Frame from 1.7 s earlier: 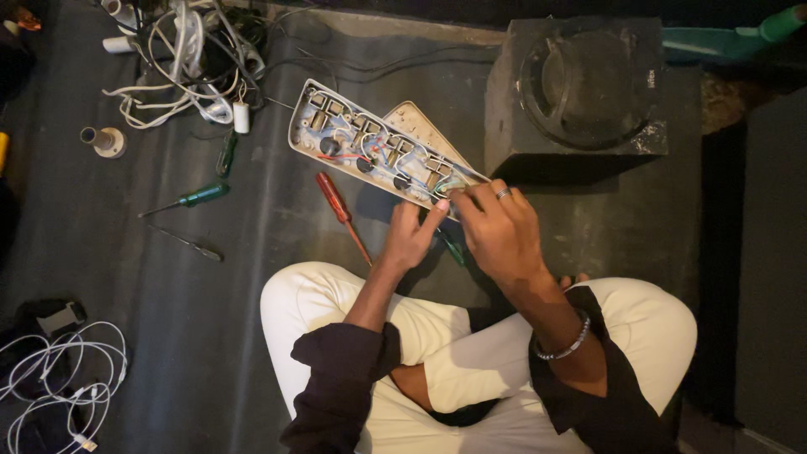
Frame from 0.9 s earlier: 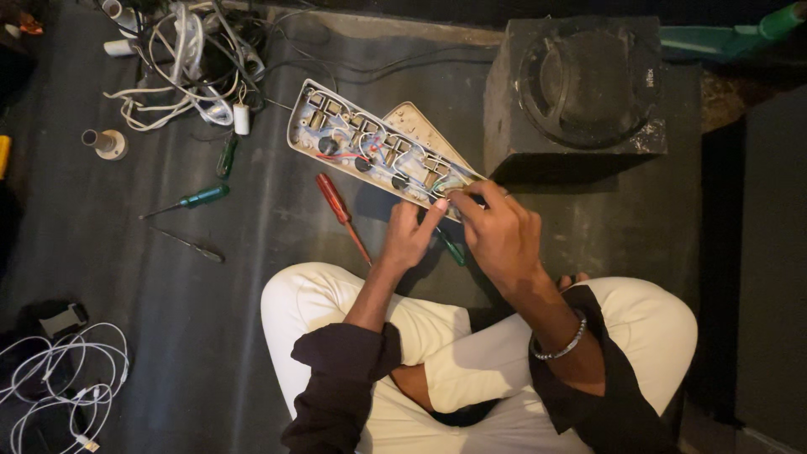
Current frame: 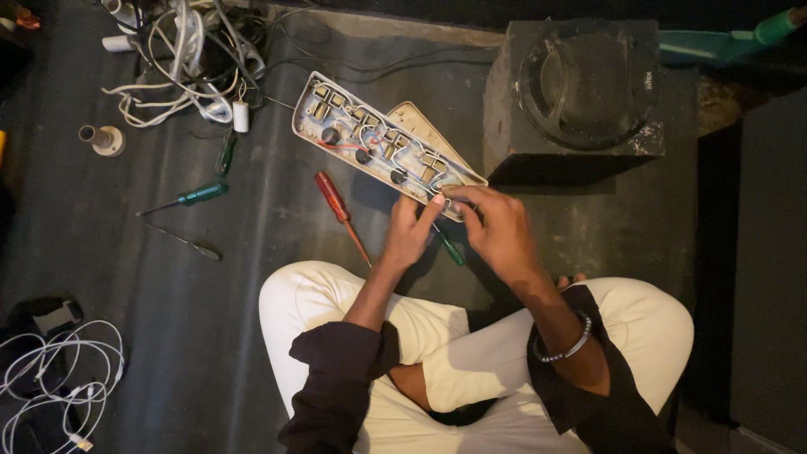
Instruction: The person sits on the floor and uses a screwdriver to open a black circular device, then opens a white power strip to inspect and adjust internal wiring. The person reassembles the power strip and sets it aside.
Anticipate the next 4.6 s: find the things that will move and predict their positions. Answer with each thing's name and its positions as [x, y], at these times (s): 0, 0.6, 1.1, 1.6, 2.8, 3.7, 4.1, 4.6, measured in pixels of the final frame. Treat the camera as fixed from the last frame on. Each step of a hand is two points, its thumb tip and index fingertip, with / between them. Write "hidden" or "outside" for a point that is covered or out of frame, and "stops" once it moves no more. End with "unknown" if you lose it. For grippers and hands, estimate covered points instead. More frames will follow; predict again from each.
white power strip with red switches: [383, 146] [391, 144] [389, 148] [389, 149] [405, 154] [415, 158] [419, 162] [441, 172]
left hand: [438, 199]/[435, 188] [440, 202]/[438, 190] [442, 202]/[439, 191] [440, 212]/[434, 193] [423, 189]/[417, 165] [422, 193]/[419, 164] [419, 192]/[421, 166] [441, 200]/[442, 177]
right hand: [459, 207]/[450, 188] [457, 208]/[458, 195] [454, 211]/[452, 196] [465, 194]/[469, 178] [466, 204]/[466, 195] [471, 209]/[469, 200] [470, 214]/[464, 204] [450, 207]/[459, 164]

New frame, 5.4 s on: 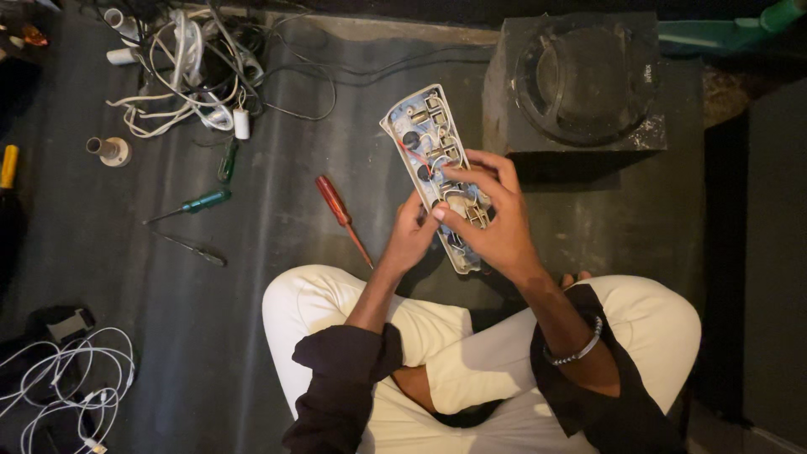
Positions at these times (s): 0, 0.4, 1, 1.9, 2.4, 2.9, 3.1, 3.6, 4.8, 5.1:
white power strip with red switches: [441, 178] [440, 178] [446, 173] [452, 192] [452, 197] [425, 185] [414, 184] [350, 161] [365, 149] [374, 150]
left hand: [443, 206]/[443, 184] [443, 206]/[443, 185] [451, 213]/[442, 196] [469, 231]/[429, 162] [469, 234]/[422, 160] [402, 192]/[435, 175] [378, 186]/[432, 172] [316, 174]/[358, 143] [329, 164]/[370, 127] [341, 167]/[388, 135]
right hand: [439, 213]/[448, 175] [441, 210]/[449, 177] [436, 212]/[459, 156] [465, 194]/[458, 158] [470, 191]/[454, 162] [478, 180]/[449, 154] [490, 171]/[457, 150] [514, 162]/[495, 160] [491, 174]/[481, 166] [487, 177]/[474, 170]

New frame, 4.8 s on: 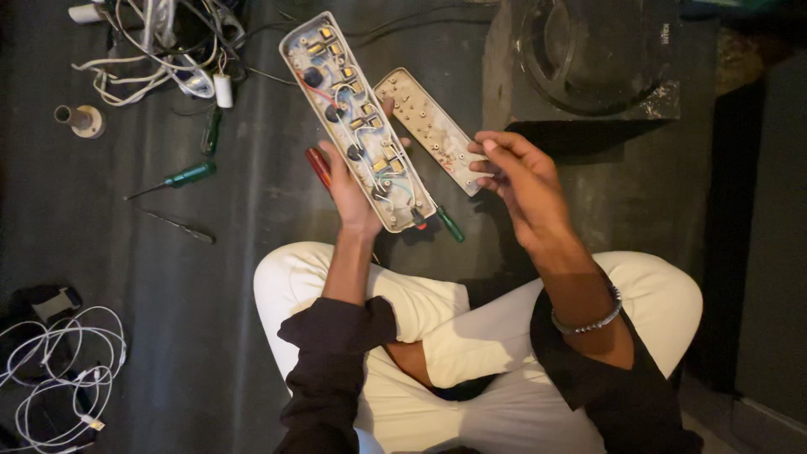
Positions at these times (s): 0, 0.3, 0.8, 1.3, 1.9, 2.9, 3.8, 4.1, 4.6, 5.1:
white power strip with red switches: [358, 122] [368, 124] [402, 109] [417, 106] [401, 129] [427, 138] [419, 137] [424, 131] [429, 148] [433, 150]
small black component with wire: hidden hidden hidden hidden [487, 167] [473, 199] hidden hidden hidden hidden
left hand: [320, 138]/[363, 98] [333, 141]/[382, 108] [427, 154]/[383, 106] [421, 155]/[395, 111] [375, 150]/[425, 137] [397, 160]/[417, 131] [426, 175]/[396, 115] [436, 174]/[406, 122] [438, 178]/[401, 118] [441, 180]/[403, 118]
right hand: [491, 148]/[480, 140] [487, 151]/[474, 144] [490, 147]/[478, 140] [493, 145]/[483, 137] [461, 169]/[459, 150] [434, 197]/[433, 166] [433, 191]/[440, 158] [446, 182]/[442, 158] [461, 169]/[447, 150] [455, 171]/[452, 148]

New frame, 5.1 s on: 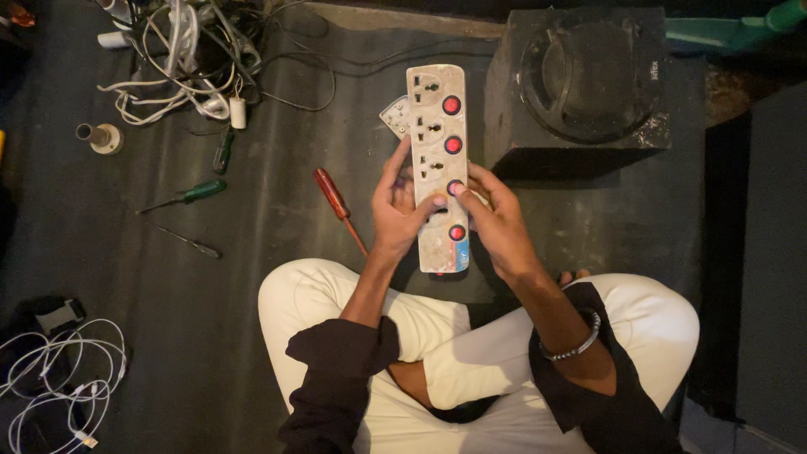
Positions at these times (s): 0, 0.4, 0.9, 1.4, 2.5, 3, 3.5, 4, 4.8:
white power strip with red switches: [439, 169] [436, 168] [443, 169] [438, 167] [416, 161] [415, 161] [415, 163] [417, 165] [439, 171]
left hand: [445, 197]/[410, 138] [438, 190]/[408, 139] [446, 196]/[414, 142] [442, 194]/[410, 140] [412, 173]/[379, 134] [413, 174]/[378, 135] [411, 174]/[377, 136] [413, 176]/[377, 137] [432, 186]/[409, 144]
right hand: [459, 189]/[456, 167] [460, 191]/[456, 169] [455, 194]/[458, 170] [458, 190]/[456, 169] [437, 230]/[447, 161] [434, 232]/[446, 159] [433, 233]/[444, 161] [435, 223]/[445, 165] [445, 204]/[443, 189]

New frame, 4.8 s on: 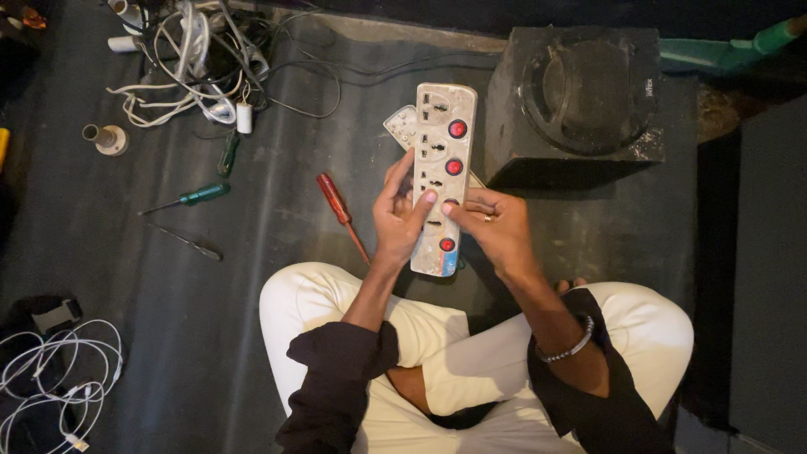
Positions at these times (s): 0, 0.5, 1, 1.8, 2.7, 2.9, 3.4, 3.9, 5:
white power strip with red switches: [443, 179] [462, 186] [465, 191] [468, 192] [473, 200] [474, 200] [451, 188] [422, 197] [432, 216]
left hand: [435, 194]/[414, 152] [448, 203]/[439, 163] [454, 209]/[441, 167] [460, 213]/[447, 170] [467, 225]/[451, 180] [467, 226]/[451, 180] [464, 228]/[440, 166] [408, 185]/[429, 172] [406, 184]/[433, 182]
right hand: [448, 212]/[446, 197] [477, 184]/[476, 166] [474, 185]/[480, 167] [499, 169]/[482, 169] [498, 167]/[487, 168] [494, 168]/[488, 169] [499, 170]/[473, 163] [454, 201]/[455, 173] [432, 222]/[421, 178]

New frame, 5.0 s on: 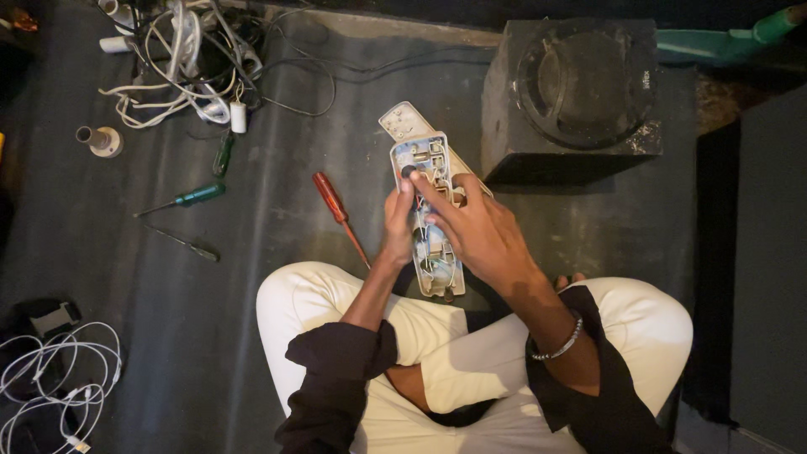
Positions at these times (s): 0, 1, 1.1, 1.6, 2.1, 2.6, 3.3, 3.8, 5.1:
white power strip with red switches: [429, 214] [424, 213] [424, 212] [419, 208] [431, 194] [435, 184] [435, 166] [432, 169] [422, 160]
left hand: [402, 182]/[430, 179] [404, 179]/[422, 178] [404, 180]/[422, 179] [390, 170]/[412, 168] [412, 178]/[416, 164] [424, 188]/[419, 156] [444, 204]/[421, 143] [429, 200]/[429, 160] [434, 204]/[419, 155]
right hand: [429, 220]/[416, 177] [428, 224]/[424, 170] [428, 224]/[426, 170] [428, 220]/[457, 160] [443, 207]/[452, 168] [446, 204]/[458, 162] [444, 210]/[459, 157] [453, 196]/[454, 161] [443, 216]/[448, 160]

